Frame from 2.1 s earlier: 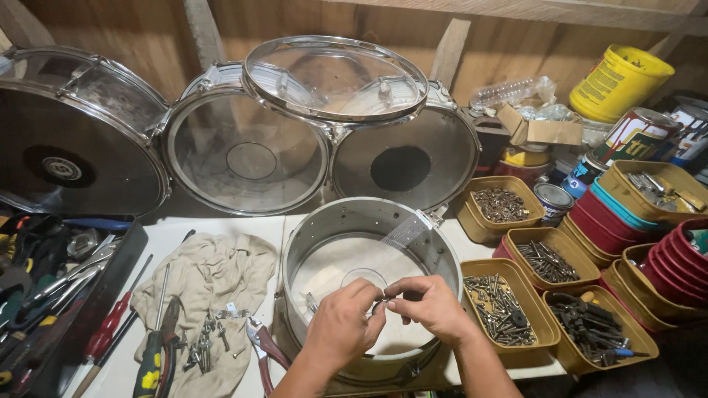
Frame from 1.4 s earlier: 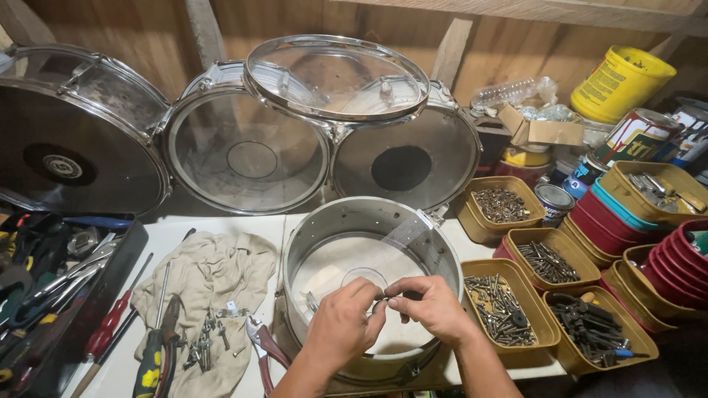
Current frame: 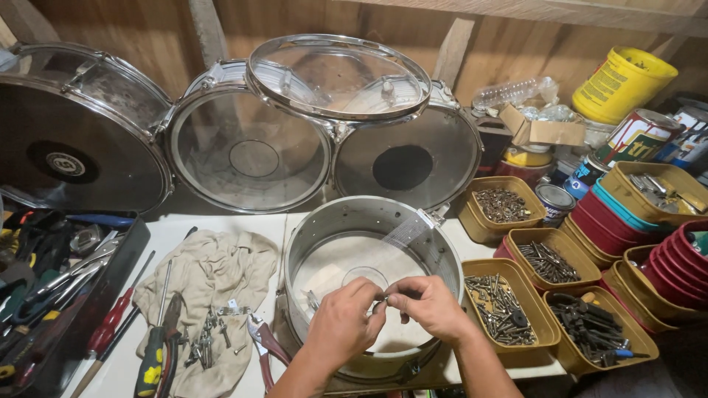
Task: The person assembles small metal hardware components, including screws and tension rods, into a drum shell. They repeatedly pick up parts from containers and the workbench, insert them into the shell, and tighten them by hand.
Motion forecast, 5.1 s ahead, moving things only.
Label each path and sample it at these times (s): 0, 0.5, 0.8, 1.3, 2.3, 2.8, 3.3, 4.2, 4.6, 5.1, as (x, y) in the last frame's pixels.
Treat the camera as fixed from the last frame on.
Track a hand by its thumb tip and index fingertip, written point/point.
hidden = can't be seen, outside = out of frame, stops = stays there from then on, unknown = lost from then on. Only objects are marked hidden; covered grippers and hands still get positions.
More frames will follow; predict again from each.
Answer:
left hand: (384, 304)/(379, 299) (383, 307)/(377, 303) (385, 307)/(382, 304) (391, 307)/(386, 301) (372, 303)/(385, 282) (367, 285)/(382, 272) (380, 301)/(390, 279) (389, 301)/(382, 300) stops

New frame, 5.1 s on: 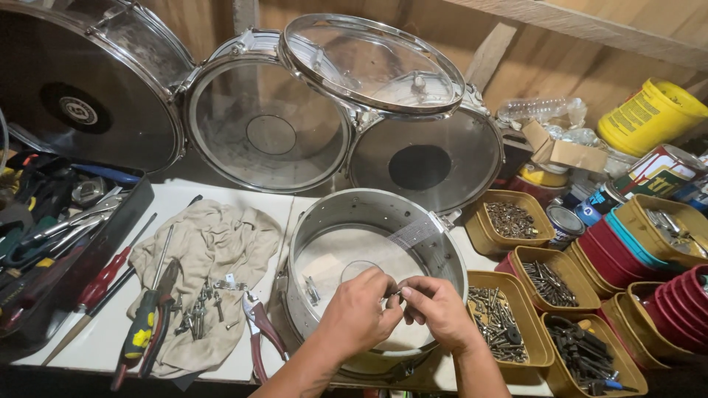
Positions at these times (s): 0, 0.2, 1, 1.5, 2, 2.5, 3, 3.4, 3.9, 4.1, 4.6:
left hand: (395, 299)/(389, 296) (396, 298)/(389, 297) (396, 301)/(387, 301) (396, 302)/(390, 300) (395, 303)/(387, 302) (394, 302)/(390, 297) (392, 295)/(381, 301) (386, 288)/(378, 294) (383, 288)/(376, 296) stops
right hand: (402, 291)/(396, 297) (400, 291)/(395, 297) (400, 283)/(401, 310) (400, 288)/(402, 309) (399, 290)/(401, 304) (396, 291)/(395, 302) (398, 292)/(394, 296) (469, 286)/(464, 280) (515, 307)/(505, 291) (473, 308)/(467, 287) (509, 324)/(495, 313)

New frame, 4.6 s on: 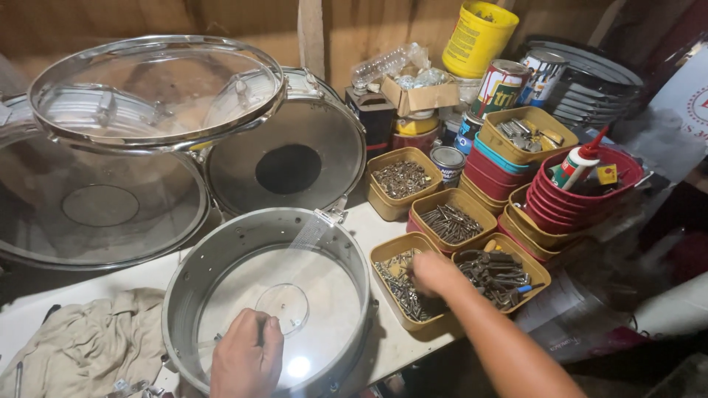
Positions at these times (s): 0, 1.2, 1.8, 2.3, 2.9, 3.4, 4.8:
silver metal screw: hidden hidden (352, 274) (296, 313) (297, 315) stops
left hand: (270, 323)/(269, 333) (269, 323)/(268, 335) (278, 326)/(278, 323) (279, 334)/(277, 326) (283, 333)/(283, 322) (285, 334)/(281, 331) (282, 335)/(279, 332)
right hand: (424, 282)/(412, 276) (389, 272)/(393, 269) (350, 278)/(351, 271) (298, 320)/(303, 303) (298, 321)/(305, 306) (297, 321)/(296, 313) (294, 309)/(300, 325)

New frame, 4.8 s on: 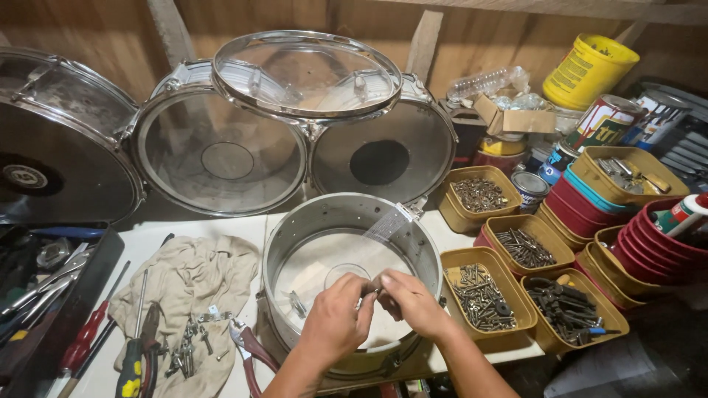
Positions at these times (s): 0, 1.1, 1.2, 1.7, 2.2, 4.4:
left hand: (372, 296)/(370, 294) (376, 300)/(371, 302) (375, 300)/(371, 303) (372, 293)/(364, 301) (434, 254)/(424, 258) (470, 262)/(458, 259)
right hand: (382, 279)/(382, 295) (378, 285)/(392, 304) (378, 286)/(393, 304) (378, 288)/(375, 293) (375, 313)/(368, 306) unknown

